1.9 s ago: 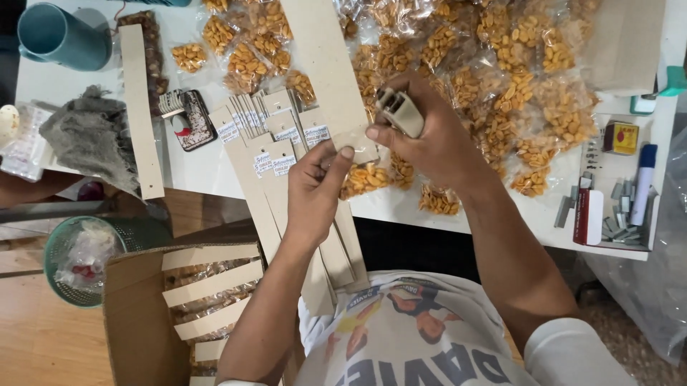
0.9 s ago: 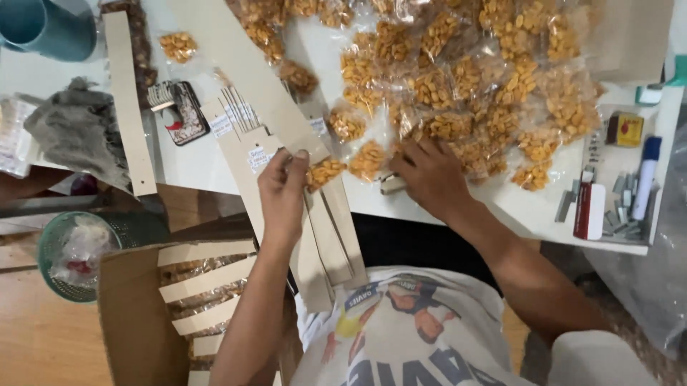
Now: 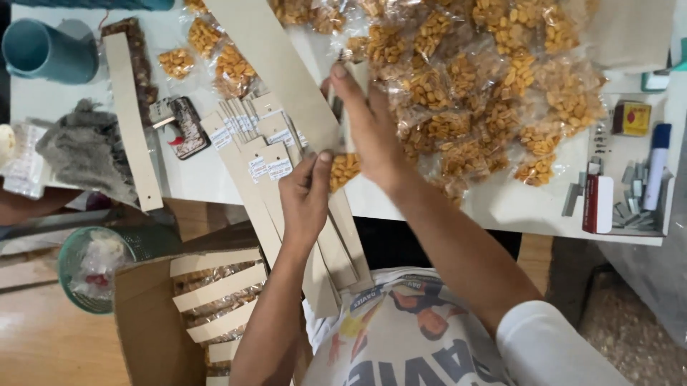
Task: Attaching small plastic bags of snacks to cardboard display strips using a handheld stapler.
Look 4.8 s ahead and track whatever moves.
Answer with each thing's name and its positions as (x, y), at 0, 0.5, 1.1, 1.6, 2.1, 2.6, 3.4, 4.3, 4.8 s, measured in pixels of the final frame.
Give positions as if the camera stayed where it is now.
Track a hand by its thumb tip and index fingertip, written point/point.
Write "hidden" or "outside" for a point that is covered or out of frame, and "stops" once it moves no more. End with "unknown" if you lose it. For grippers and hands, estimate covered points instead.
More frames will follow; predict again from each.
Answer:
beige handheld stapler: (348, 102) (410, 122) (374, 116) (370, 99) (386, 99) (361, 91) (380, 81) (361, 88) (367, 93)
labeled cardboard display strip: (274, 59) (266, 77) (317, 76) (345, 67) (318, 74) (323, 76) (333, 91) (316, 100) (303, 106)
small bag of orange snacks: hidden hidden hidden hidden (400, 126) (356, 159) hidden hidden hidden
left hand: (326, 156)/(321, 188) (316, 158)/(323, 149) (343, 140)/(360, 145) (348, 154)/(359, 149) (332, 140)/(332, 132) (336, 138)/(341, 165) (338, 146)/(349, 143) (329, 140)/(344, 157) (322, 145)/(336, 159)
right hand: (341, 75)/(322, 96) (409, 123)/(420, 106) (358, 132)/(365, 122) (363, 59)/(368, 74) (393, 137)/(376, 92) (345, 72)/(337, 95) (355, 81)/(354, 103) (335, 101)/(344, 108) (355, 108)/(360, 74)

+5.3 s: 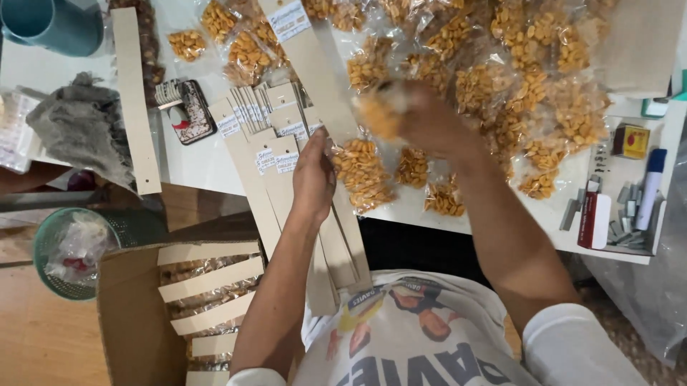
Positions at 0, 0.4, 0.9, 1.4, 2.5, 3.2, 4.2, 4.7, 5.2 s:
beige handheld stapler: (395, 99) (367, 78) (358, 100) (359, 182) (408, 174) (404, 153) (404, 153) (409, 73) (448, 80)
labeled cardboard display strip: (331, 102) (330, 105) (321, 116) (332, 118) (306, 127) (330, 131) (367, 132) (369, 129) (407, 133)
small bag of orange snacks: (378, 116) (355, 147) (351, 155) hidden hidden hidden hidden hidden hidden
small bag of orange snacks: hidden hidden hidden (339, 147) (312, 127) hidden hidden hidden hidden
small bag of orange snacks: hidden hidden hidden hidden hidden hidden (375, 132) (376, 130) (404, 138)
left hand: (321, 129)/(328, 123) (332, 134)/(340, 156) (330, 139)/(339, 155) (324, 122)/(343, 135) (298, 109)/(297, 127) (319, 129)/(323, 141) (357, 126)/(361, 137) (356, 125)/(365, 146) (392, 135)/(398, 130)
right hand: (371, 131)/(374, 121) (343, 86)/(349, 94) (363, 110)/(359, 90) (345, 155)/(352, 153) (393, 172)/(396, 174) (378, 173)/(395, 171) (387, 134)/(396, 125) (378, 84)/(382, 87) (457, 46)/(422, 70)

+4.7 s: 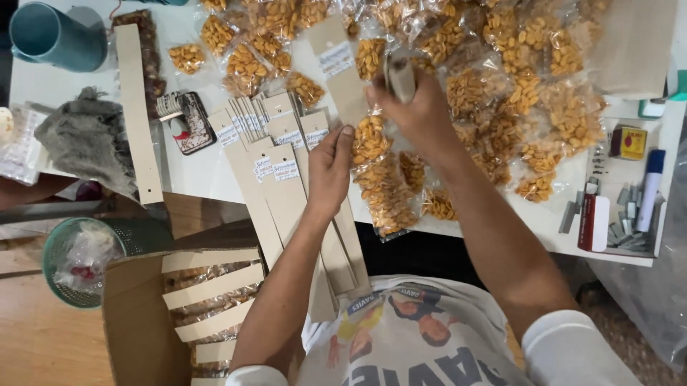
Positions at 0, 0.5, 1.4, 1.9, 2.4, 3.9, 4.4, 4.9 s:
beige handheld stapler: (400, 78) (438, 85) (413, 62) (433, 79) (449, 73) (440, 237) (400, 234) (396, 199)
labeled cardboard display strip: (363, 134) (401, 137) (383, 133) (389, 149) (366, 140) (356, 144) (353, 145) (360, 147)
small bag of orange snacks: (369, 135) (398, 143) hidden hidden hidden hidden hidden hidden
small bag of orange snacks: hidden hidden (382, 139) (387, 147) (364, 140) hidden hidden hidden
small bag of orange snacks: hidden hidden hidden hidden (444, 110) (348, 122) (347, 121) (357, 127)
left hand: (350, 130)/(360, 151) (385, 140)/(392, 134) (362, 120)/(349, 154) (368, 133)/(380, 131) (344, 116)/(342, 101) (331, 105)/(337, 104) (331, 106)/(337, 107) (328, 112)/(334, 106)
right hand: (370, 90)/(374, 93) (445, 52)/(414, 76) (383, 76)/(392, 75) (409, 75)/(404, 86) (427, 136)/(441, 99) (420, 226)/(423, 216) (400, 233)/(398, 215) (386, 203)/(390, 183)

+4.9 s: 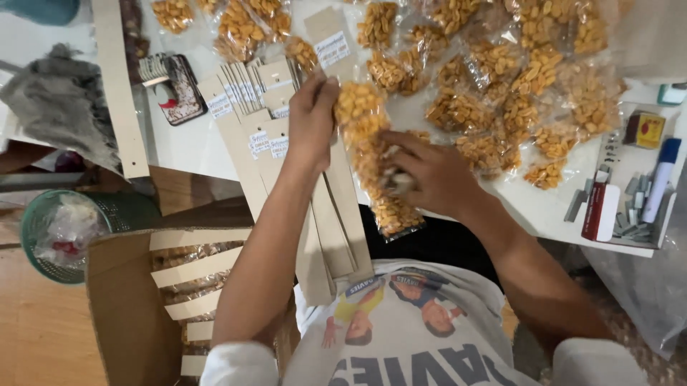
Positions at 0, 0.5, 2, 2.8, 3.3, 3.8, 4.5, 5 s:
beige handheld stapler: (398, 180) hidden (462, 185) (448, 126) (438, 82) (465, 124) (443, 74) (486, 122)
labeled cardboard display strip: (363, 123) (31, 328) hidden hidden hidden hidden hidden hidden
labeled cardboard display strip: hidden (290, 213) (305, 208) (368, 23) (382, 17) (325, 20) (382, 22) (430, 156)
small bag of orange snacks: (360, 101) (43, 326) hidden hidden hidden hidden hidden hidden
small bag of orange snacks: hidden hidden hidden (404, 169) (400, 147) (370, 148) hidden hidden
left hand: (329, 82)/(335, 76) (11, 360)/outside (301, 269)/(291, 268) (397, 141)/(404, 120) (386, 132)/(376, 101) (357, 125)/(360, 138) (381, 120)/(380, 150) (398, 148)/(409, 156)

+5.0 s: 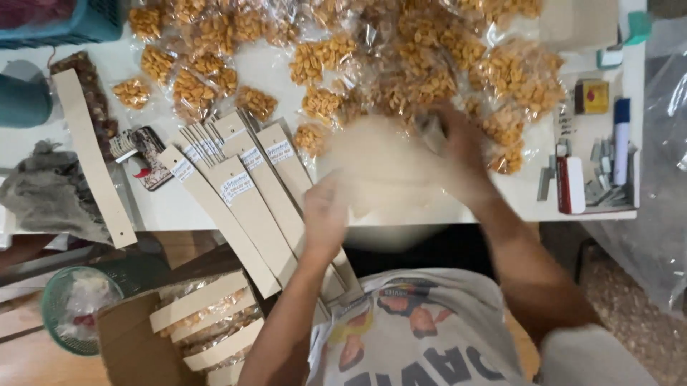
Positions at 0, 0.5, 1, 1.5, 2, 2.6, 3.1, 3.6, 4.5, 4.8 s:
beige handheld stapler: (432, 131) (398, 130) (355, 109) (404, 89) (343, 113) (352, 97) (328, 115) (300, 107) (336, 187) (309, 105)
labeled cardboard display strip: (376, 177) (314, 73) (311, 71) (273, 95) (290, 94) (256, 100) (274, 98) (285, 114) (285, 117) (297, 120)
small bag of orange snacks: hidden (394, 159) (353, 171) (336, 180) hidden hidden hidden hidden hidden hidden
small bag of orange snacks: hidden hidden hidden hidden (333, 167) (320, 177) hidden hidden hidden hidden
small bag of orange snacks: hidden hidden hidden hidden hidden hidden (314, 169) (325, 178) hidden hidden
left hand: (349, 174)/(362, 178) (326, 152)/(333, 147) (338, 163)/(337, 176) (307, 157)/(307, 150) (309, 149)/(326, 157) (290, 161)/(300, 166) (274, 152)/(304, 142) (305, 163)/(314, 154) (290, 149)/(309, 156) (300, 159)/(310, 176)
right hand: (427, 149)/(427, 112) (386, 149)/(383, 126) (356, 75)/(337, 95) (400, 96)/(408, 78) (322, 131)/(333, 119) (351, 94)/(344, 63) (313, 131)/(313, 109) (284, 70)/(277, 105) (313, 164)/(317, 158) (297, 70)/(285, 95)

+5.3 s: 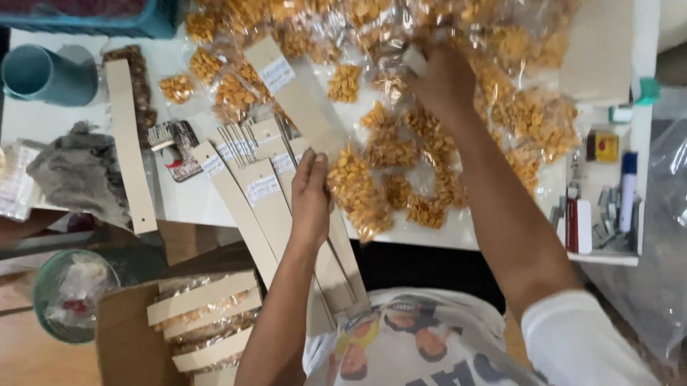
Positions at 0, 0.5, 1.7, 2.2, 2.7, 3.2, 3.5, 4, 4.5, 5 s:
beige handheld stapler: (414, 60) (368, 111) (377, 104) (369, 93) (479, 105) (382, 93) (379, 85) (442, 57) (428, 74) (366, 84)
labeled cardboard display strip: (318, 134) (337, 126) (342, 136) (360, 154) (351, 141) (360, 149) (370, 159) (357, 158) (352, 159) (359, 163)
small bag of orange snacks: hidden hidden (350, 155) (366, 170) (360, 154) hidden hidden hidden hidden hidden
small bag of orange snacks: hidden hidden hidden hidden (408, 135) (365, 149) (373, 162) (355, 152) (350, 152) hidden
small bag of orange snacks: hidden hidden hidden hidden hidden hidden hidden hidden (389, 119) (356, 144)
left hand: (322, 156)/(312, 148) (325, 145)/(347, 156) (318, 125)/(334, 128) (352, 150)/(368, 165) (333, 140)/(329, 128) (340, 134)/(343, 162) (359, 152)/(366, 138) (327, 131)/(321, 122) (323, 133)/(318, 123) (335, 132)/(351, 144)
right hand: (406, 72)/(418, 63) (347, 131)/(354, 113) (361, 119)/(363, 114) (356, 63)/(343, 84) (439, 127)/(441, 117) (355, 103)/(362, 105) (382, 57)/(365, 99) (432, 57)/(451, 44) (401, 94)/(396, 88) (341, 99)/(353, 91)

